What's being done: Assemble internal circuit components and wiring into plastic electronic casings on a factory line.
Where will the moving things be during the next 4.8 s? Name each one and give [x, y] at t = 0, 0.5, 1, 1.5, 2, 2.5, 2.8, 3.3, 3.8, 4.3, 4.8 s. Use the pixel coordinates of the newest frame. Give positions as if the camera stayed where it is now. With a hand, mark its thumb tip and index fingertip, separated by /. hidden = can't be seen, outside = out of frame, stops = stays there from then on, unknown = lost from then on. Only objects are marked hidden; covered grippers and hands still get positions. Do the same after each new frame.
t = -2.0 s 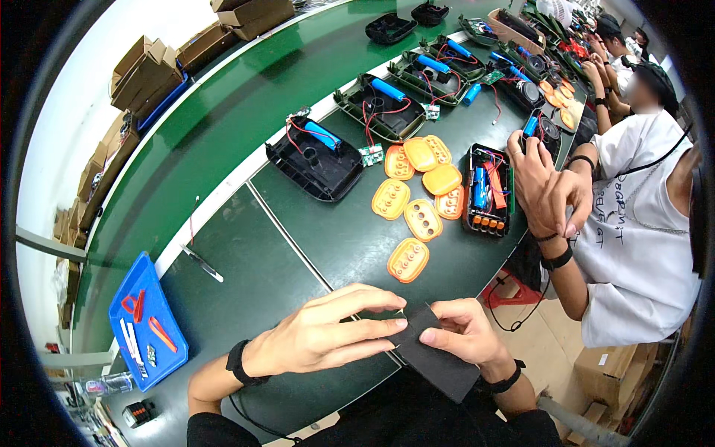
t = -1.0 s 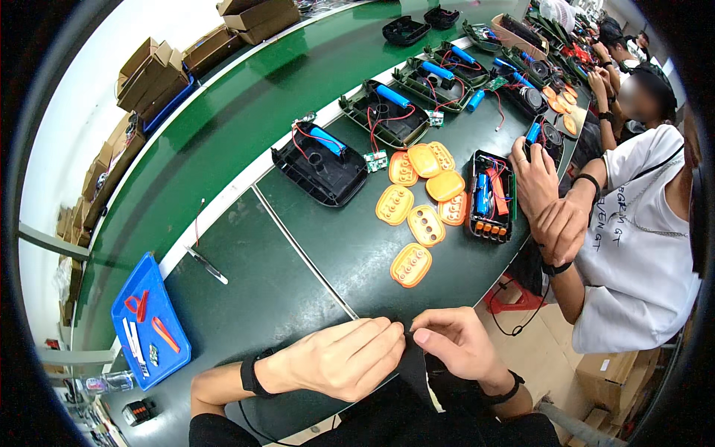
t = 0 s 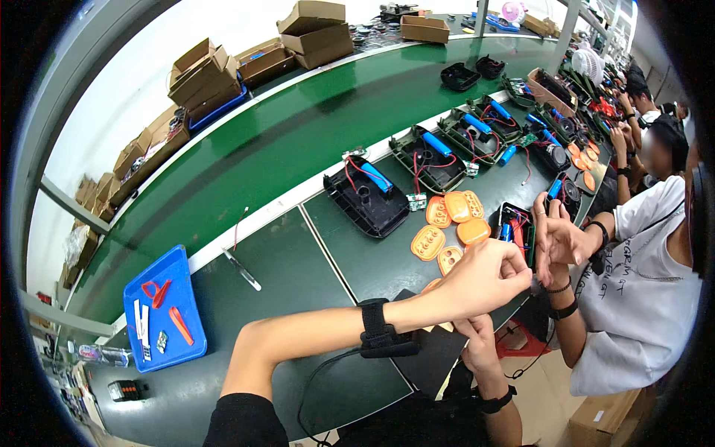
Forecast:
black adhesive foam sheet: [427, 349] [422, 346] [428, 349] [406, 315] [406, 307] [401, 309] [401, 309] [403, 308] [403, 309] [403, 309] [395, 289]
small black foam pad: [536, 286] [527, 271] hidden hidden hidden hidden hidden hidden hidden hidden hidden
left hand: [528, 276]/[518, 279] [517, 264]/[509, 271] [421, 334]/[428, 310] [381, 280]/[378, 282] [373, 283]/[372, 271] [371, 285]/[371, 269] [370, 284]/[371, 270] [371, 284]/[370, 264] [370, 283]/[370, 264] [371, 282]/[371, 263] [362, 263]/[359, 247]
right hand: [453, 315]/[442, 313] [444, 313]/[431, 315] [450, 324]/[432, 332] [429, 310]/[419, 282] [424, 302]/[420, 296] [423, 303]/[419, 295] [421, 305]/[419, 297] [423, 304]/[419, 291] [422, 306]/[419, 295] [423, 305]/[419, 293] [422, 315]/[415, 295]

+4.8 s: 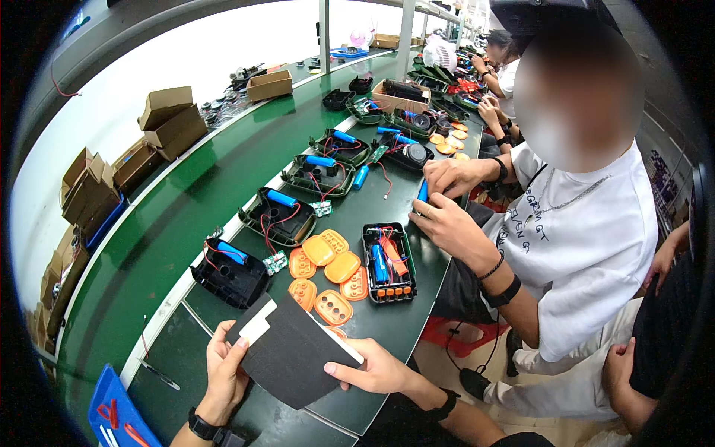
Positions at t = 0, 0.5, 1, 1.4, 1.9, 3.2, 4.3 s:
black adhesive foam sheet: [290, 353] [295, 335] [286, 336] [300, 343] [301, 355] [300, 373] [247, 372]
left hand: [248, 339]/[242, 325] [244, 377]/[243, 364] [241, 382]/[240, 370] [254, 363]/[249, 345] [264, 365]/[257, 343] [249, 352]/[239, 312] [265, 417]/[273, 364]
right hand: [326, 368]/[314, 352] [321, 353]/[307, 325] [313, 356]/[298, 327] [335, 353]/[323, 329] [328, 365]/[315, 329] [328, 359]/[315, 332] [323, 366]/[336, 382]

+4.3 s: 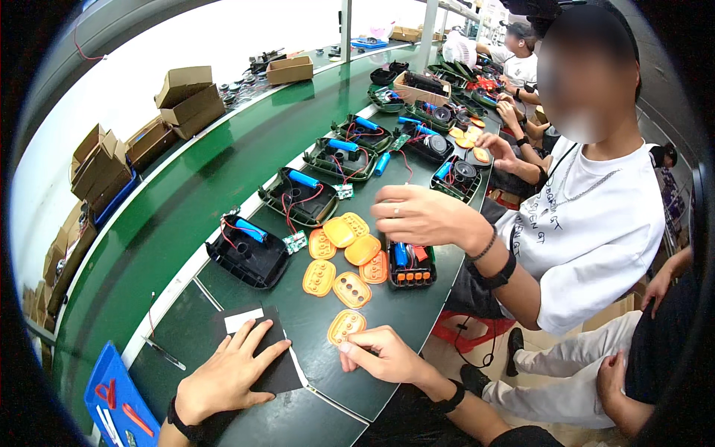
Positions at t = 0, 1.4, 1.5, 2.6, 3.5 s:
black adhesive foam sheet: [259, 352] [282, 347] [286, 355] [292, 373] [310, 377]
left hand: [274, 399]/[287, 345] [279, 381]/[278, 323] [276, 381]/[274, 323] [263, 384]/[261, 352] [250, 371]/[256, 346]
right hand: [340, 347]/[350, 365] [343, 348]/[334, 351] [343, 349]/[334, 352] [346, 349]/[334, 355] [444, 247]/[426, 253]

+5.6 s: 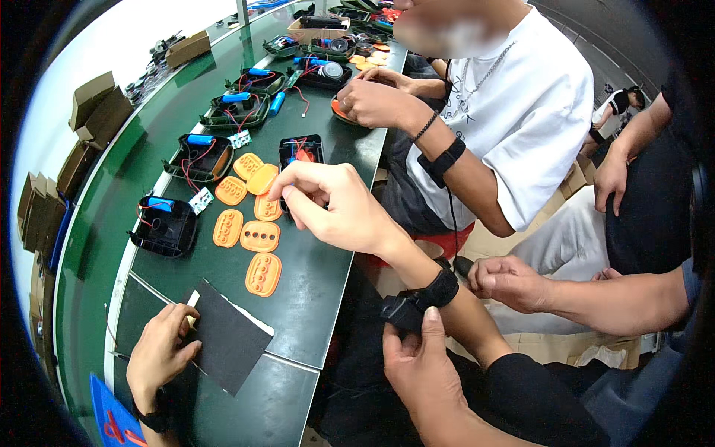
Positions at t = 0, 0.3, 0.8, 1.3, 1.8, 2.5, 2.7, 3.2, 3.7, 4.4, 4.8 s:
left hand: [199, 341]/[198, 314] [221, 330]/[227, 309] [206, 337]/[206, 315] [225, 329]/[227, 309] [167, 211]/[175, 212] [187, 136]/[176, 122] [196, 146]/[187, 129] [216, 424]/[210, 377] [176, 324]/[166, 258] [144, 224]/[136, 165] [250, 278]/[252, 284]
right hand: [449, 307]/[437, 296] [340, 168]/[324, 179] [291, 187]/[281, 197] [246, 235]/[246, 253] [257, 250]/[258, 259] [203, 336]/[212, 328] [199, 344]/[210, 342] [204, 351]/[211, 341] [255, 322]/[275, 331] [252, 327]/[276, 329] [250, 306]/[266, 321]

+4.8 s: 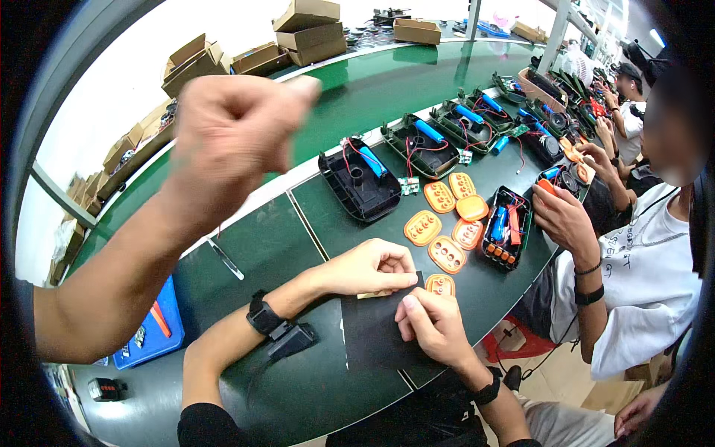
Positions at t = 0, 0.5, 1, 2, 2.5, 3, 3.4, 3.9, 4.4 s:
left hand: [417, 281]/[410, 285] [346, 295]/[353, 293] [253, 303]/[268, 291] outside/[195, 446] [440, 165]/[423, 161] [316, 316]/[311, 343] [302, 316]/[299, 332] [421, 281]/[414, 275] [407, 271]/[402, 266]
right hand: [401, 302]/[401, 321] [462, 265]/[448, 286] [464, 258]/[453, 280] [469, 257]/[457, 280] [361, 332]/[363, 278] [332, 312]/[337, 292] [328, 322]/[336, 299] [344, 317]/[344, 297] [466, 248]/[459, 266]

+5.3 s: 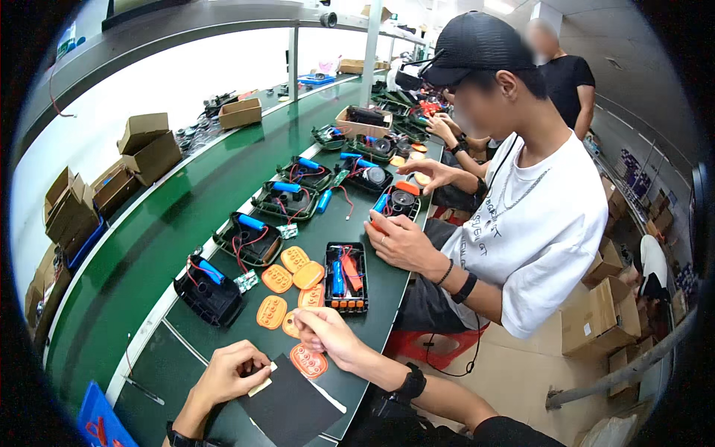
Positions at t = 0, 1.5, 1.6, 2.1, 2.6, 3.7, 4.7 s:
left hand: [269, 372]/[267, 365] [276, 382]/[270, 368] [276, 382]/[270, 368] [271, 373]/[267, 366] [272, 369]/[270, 365] [246, 338]/[252, 345] [240, 341]/[229, 351]
right hand: [296, 309]/[301, 328] [275, 339]/[288, 348] [272, 333]/[285, 342] [221, 271]/[226, 291] [229, 296]/[244, 297] [224, 324]/[234, 336] [229, 309]/[246, 319]

